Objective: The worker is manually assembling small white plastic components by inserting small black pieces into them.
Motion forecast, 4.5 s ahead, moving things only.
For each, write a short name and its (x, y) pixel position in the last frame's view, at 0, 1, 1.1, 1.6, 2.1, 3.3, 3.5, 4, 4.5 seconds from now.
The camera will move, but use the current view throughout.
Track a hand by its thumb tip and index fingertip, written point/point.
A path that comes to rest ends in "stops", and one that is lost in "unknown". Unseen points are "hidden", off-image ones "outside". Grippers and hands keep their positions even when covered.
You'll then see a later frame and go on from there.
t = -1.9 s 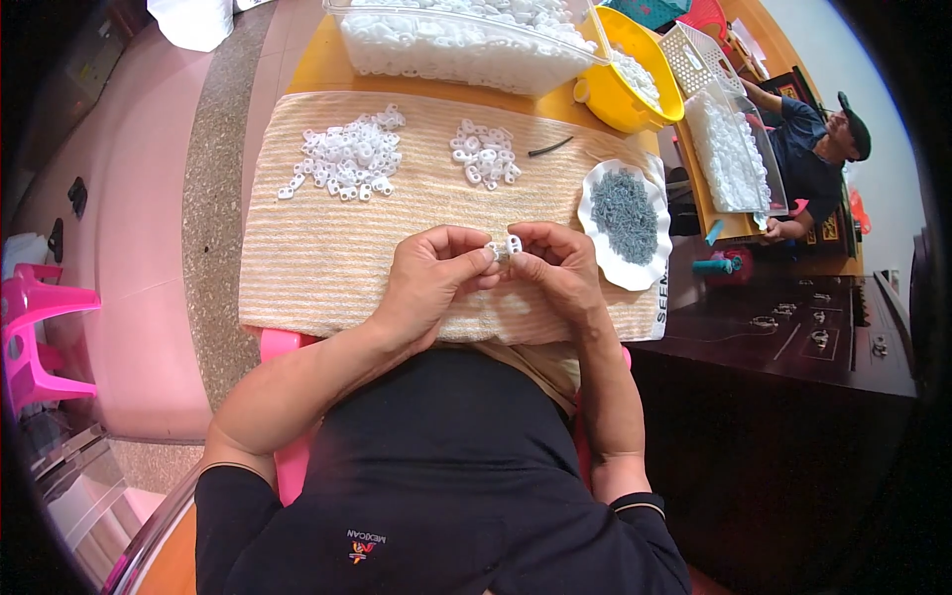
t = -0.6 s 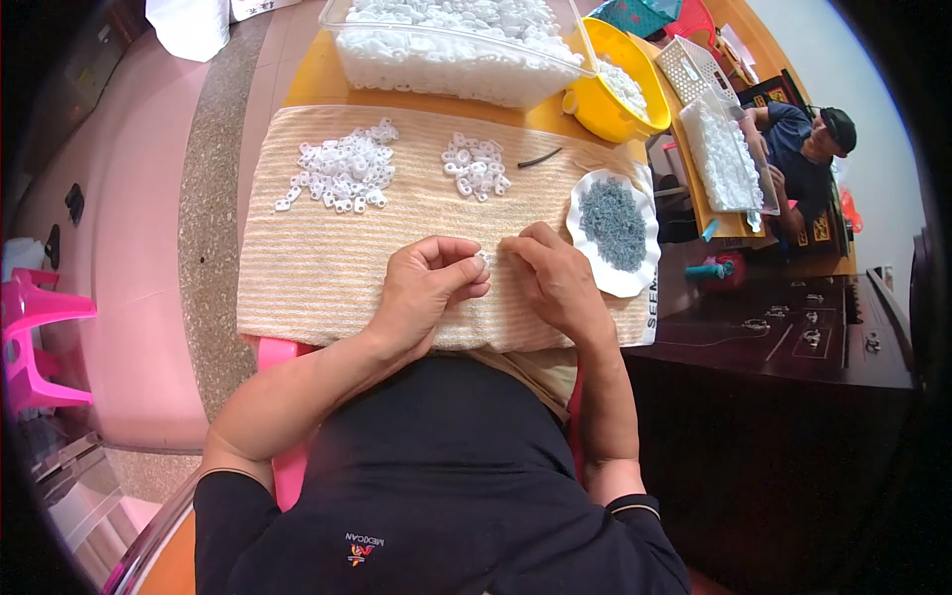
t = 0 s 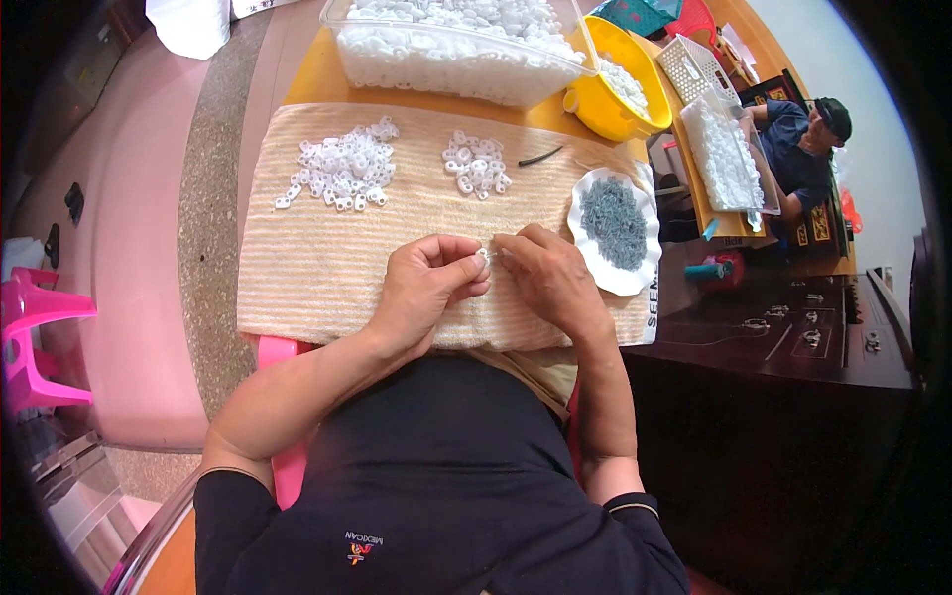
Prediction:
white plastic cord-lock plunger: (483, 254) (486, 259) (486, 259) (488, 261) (490, 265) (487, 269) stops
white plastic cord-lock housing: hidden (509, 256) (506, 257) (504, 259) (500, 264) (497, 271) stops
right hand: (513, 260)/(506, 243) (510, 271)/(502, 242) (508, 272)/(500, 243) (508, 272)/(499, 243) (505, 276)/(492, 250) (503, 284)/(490, 257) (503, 285)/(489, 259) (503, 291)/(488, 263) (502, 293)/(489, 264)

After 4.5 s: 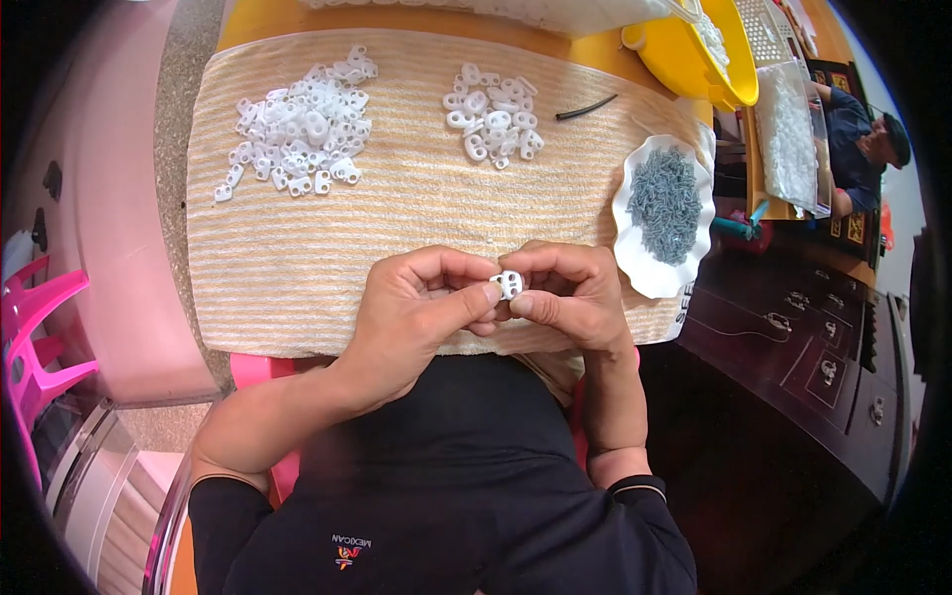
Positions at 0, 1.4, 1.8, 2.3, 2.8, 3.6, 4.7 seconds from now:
white plastic cord-lock plunger: (497, 284) (512, 281) (517, 286) (520, 298) (520, 302) (532, 267) hidden
white plastic cord-lock housing: (510, 284) (525, 282) (527, 287) (528, 299) (524, 302) (543, 267) hidden
left hand: (492, 288)/(497, 276) (496, 286)/(508, 272) (494, 285)/(510, 272) (505, 297)/(509, 282) (506, 304)/(504, 290) (505, 273)/(507, 272) (504, 278)/(508, 271)
right hand: (516, 307)/(502, 264) (522, 301)/(519, 256) (523, 307)/(522, 259) (526, 322)/(519, 273) (515, 315)/(512, 280) (532, 278)/(533, 260) (615, 133)/(618, 120)

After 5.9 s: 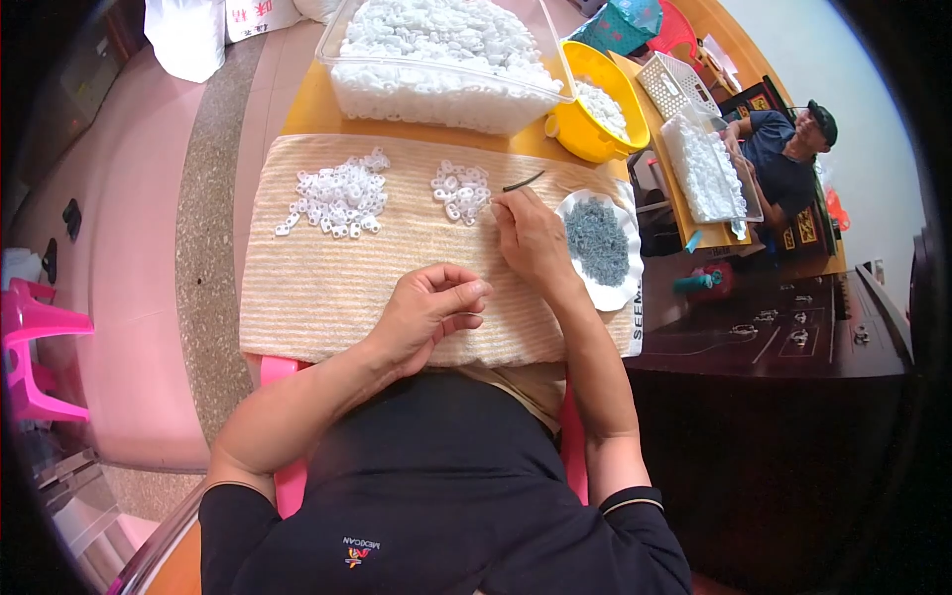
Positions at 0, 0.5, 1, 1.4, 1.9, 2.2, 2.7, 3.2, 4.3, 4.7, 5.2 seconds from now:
white plastic cord-lock plunger: hidden (473, 267) (469, 275) (465, 268) (475, 279) (473, 281) (478, 280) (472, 284) (477, 297) (487, 306) hidden
small dark metal spring: hidden hidden hidden hidden hidden hidden hidden hidden (582, 252) (505, 283) (482, 292)
left hand: (480, 286)/(480, 283) (465, 269)/(470, 269) (466, 280)/(469, 274) (459, 271)/(463, 256) (471, 283)/(473, 271) (472, 285)/(472, 274) (477, 288)/(476, 275) (469, 290)/(468, 276) (471, 299)/(473, 286) (479, 299)/(488, 298) (479, 299)/(487, 304)
right hand: (502, 208)/(503, 205) (481, 267)/(477, 273) (479, 272)/(471, 268) (496, 291)/(499, 268) (560, 261)/(573, 247) (553, 263)/(567, 251) (554, 259)/(565, 256) (559, 258)/(564, 263) (586, 257)/(588, 252) (514, 292)/(511, 286) (489, 301)/(482, 293)

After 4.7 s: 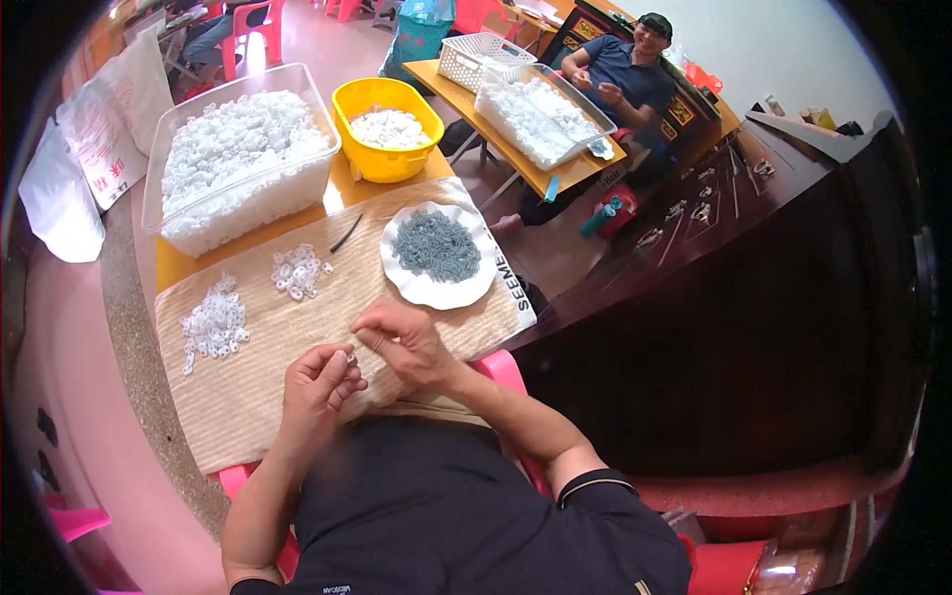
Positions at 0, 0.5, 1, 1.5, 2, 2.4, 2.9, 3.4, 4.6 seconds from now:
small dark metal spring: (351, 332) (337, 348) (334, 346) (340, 348) (347, 348) stops
right hand: (362, 335)/(358, 332) (347, 353)/(339, 349) (345, 353)/(338, 348) (351, 351)/(349, 350) (426, 270)/(433, 269) (413, 287)/(415, 283) (364, 349)/(365, 355) (362, 351)/(364, 351) (359, 357)/(357, 354)

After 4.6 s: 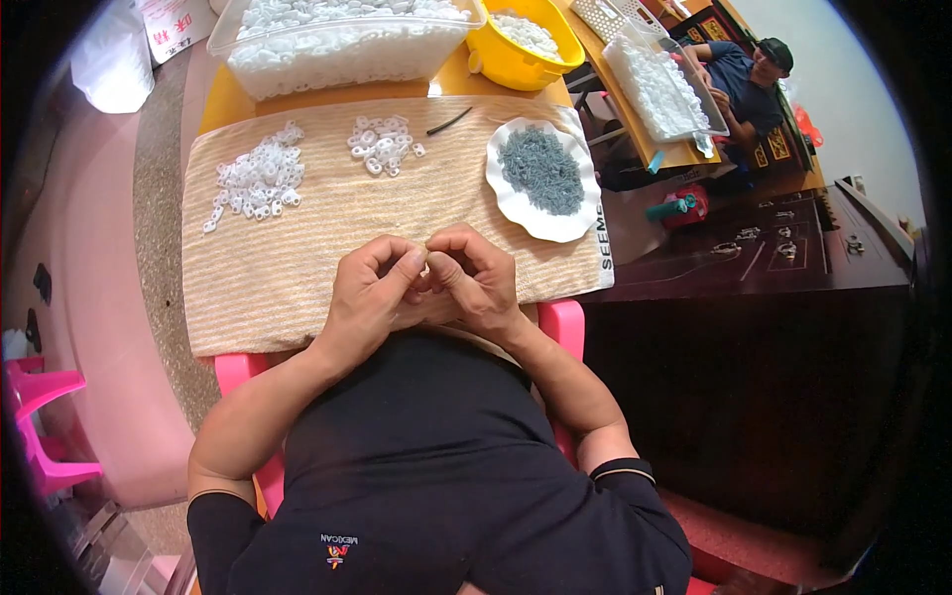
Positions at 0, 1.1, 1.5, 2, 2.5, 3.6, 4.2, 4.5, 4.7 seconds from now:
left hand: (421, 253)/(424, 264) (416, 250)/(420, 243) stops

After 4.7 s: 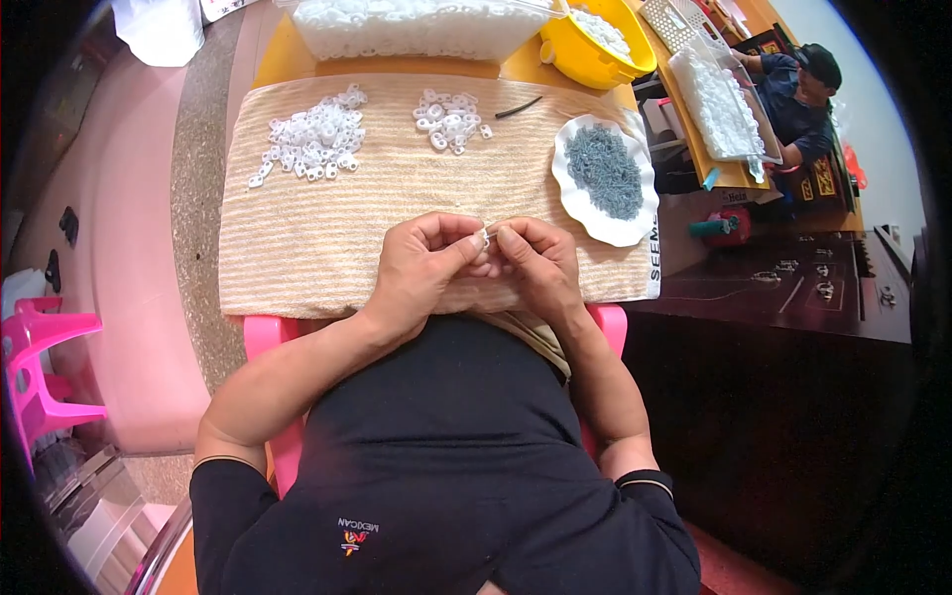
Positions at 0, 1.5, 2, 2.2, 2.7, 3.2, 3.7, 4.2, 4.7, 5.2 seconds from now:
white plastic cord-lock plunger: (485, 238) (485, 239) (485, 236) (485, 240) (489, 235) (470, 217) (467, 215) stops
small dark metal spring: (492, 234) (491, 237) (493, 237) (492, 236) (497, 231) (477, 211) (476, 210) (472, 205) stops
white plastic cord-lock housing: hidden hidden hidden hidden hidden hidden hidden hidden (473, 152) (491, 171)
left hand: (478, 236)/(481, 232) (479, 237)/(480, 232) (480, 237)/(482, 229) (481, 239)/(483, 231) (479, 236)/(482, 229) (461, 216)/(464, 209) (459, 214)/(462, 209) stops
right hand: (504, 233)/(487, 234) (499, 241)/(487, 235) (503, 241)/(492, 233) (498, 240)/(487, 236) (506, 233)/(498, 228) (497, 154)/(497, 142) (467, 150)/(468, 142) (448, 148)/(447, 138) (481, 160)/(480, 152) (494, 176)/(492, 166)

